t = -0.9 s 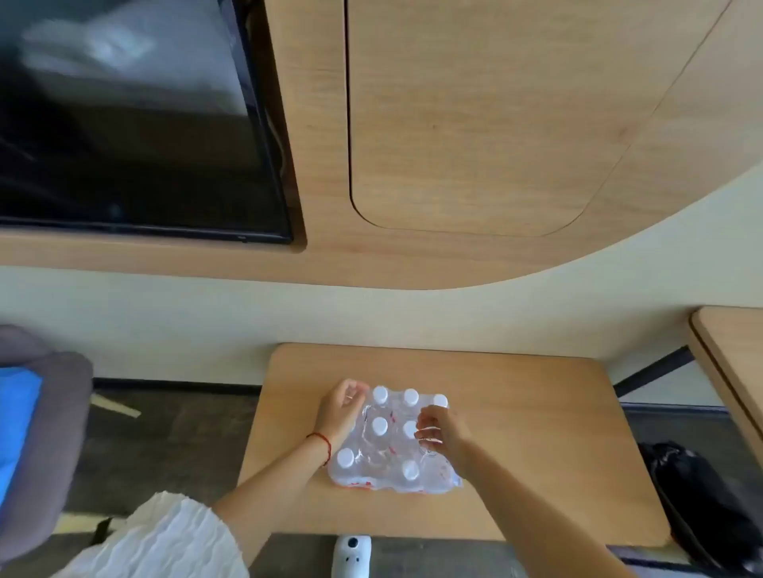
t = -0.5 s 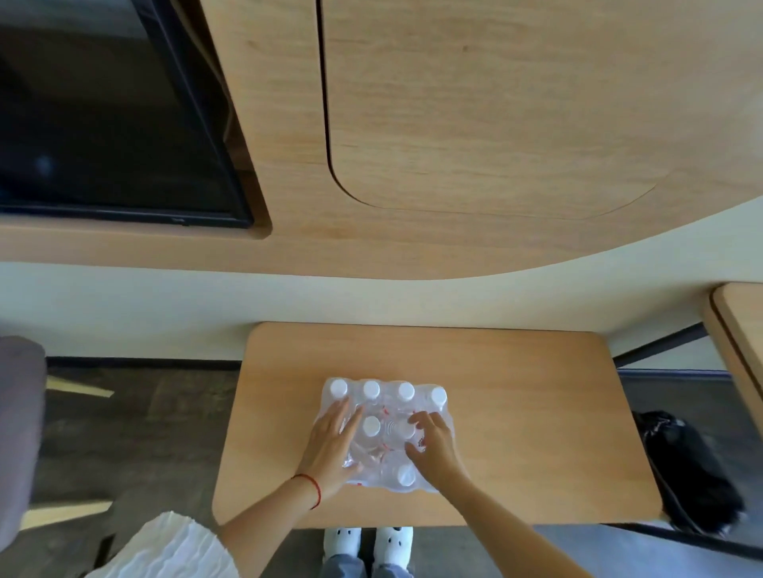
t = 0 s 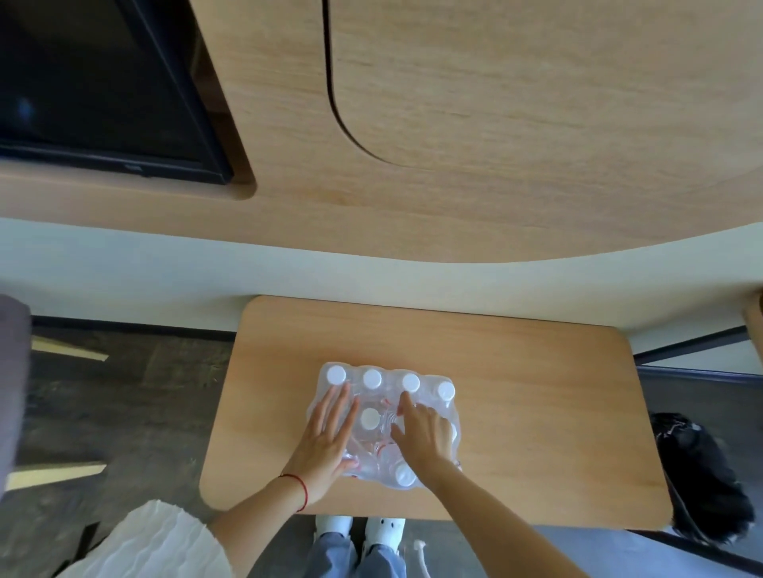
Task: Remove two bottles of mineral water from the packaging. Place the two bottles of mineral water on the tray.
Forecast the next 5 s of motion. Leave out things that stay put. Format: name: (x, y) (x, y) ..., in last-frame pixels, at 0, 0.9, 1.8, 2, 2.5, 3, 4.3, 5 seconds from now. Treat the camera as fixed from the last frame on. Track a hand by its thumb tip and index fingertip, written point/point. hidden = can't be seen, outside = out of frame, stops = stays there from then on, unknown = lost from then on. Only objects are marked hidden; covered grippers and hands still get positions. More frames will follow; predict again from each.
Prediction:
clear water bottle with white cap and red label: (404, 434) (422, 432) (344, 404) (336, 398) (455, 392) outside outside outside
clear water bottle with white cap and red label: (370, 428) hidden (382, 428) (404, 430) outside outside outside outside
left hand: (359, 467)/(357, 394) (449, 470)/(437, 397) (377, 437)/(361, 381) (369, 433)/(354, 376) (513, 432)/(490, 373) outside outside outside
right hand: (395, 416)/(404, 393) (414, 420)/(436, 408) (369, 430)/(373, 406) (386, 428)/(395, 401) outside unknown

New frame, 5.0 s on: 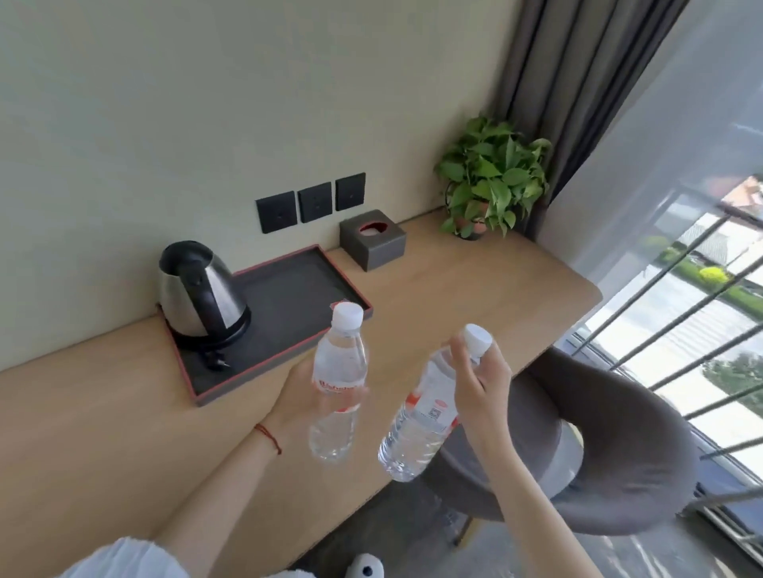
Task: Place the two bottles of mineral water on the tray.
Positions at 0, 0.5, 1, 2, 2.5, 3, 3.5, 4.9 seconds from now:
clear water bottle with white cap and red label: (337, 386) (347, 339) (336, 335) (346, 327) (343, 316) (341, 313) (307, 282) (273, 237)
clear water bottle with white cap and red label: (430, 405) (410, 317) (388, 307) (359, 261) (305, 228) (299, 229) stops
left hand: (365, 392)/(354, 371) (373, 347)/(350, 319) (367, 337)/(327, 324) (345, 298)/(337, 305) (343, 303)/(338, 306) (352, 300)/(326, 302) (301, 257)/(286, 259) (271, 219)/(258, 209)
right hand: (452, 333)/(445, 346) (400, 283)/(411, 293) (379, 286)/(377, 291) (351, 234)/(359, 223) (301, 207)/(296, 200) (291, 205)/(287, 200) (289, 207)/(284, 202) (288, 208)/(280, 203)

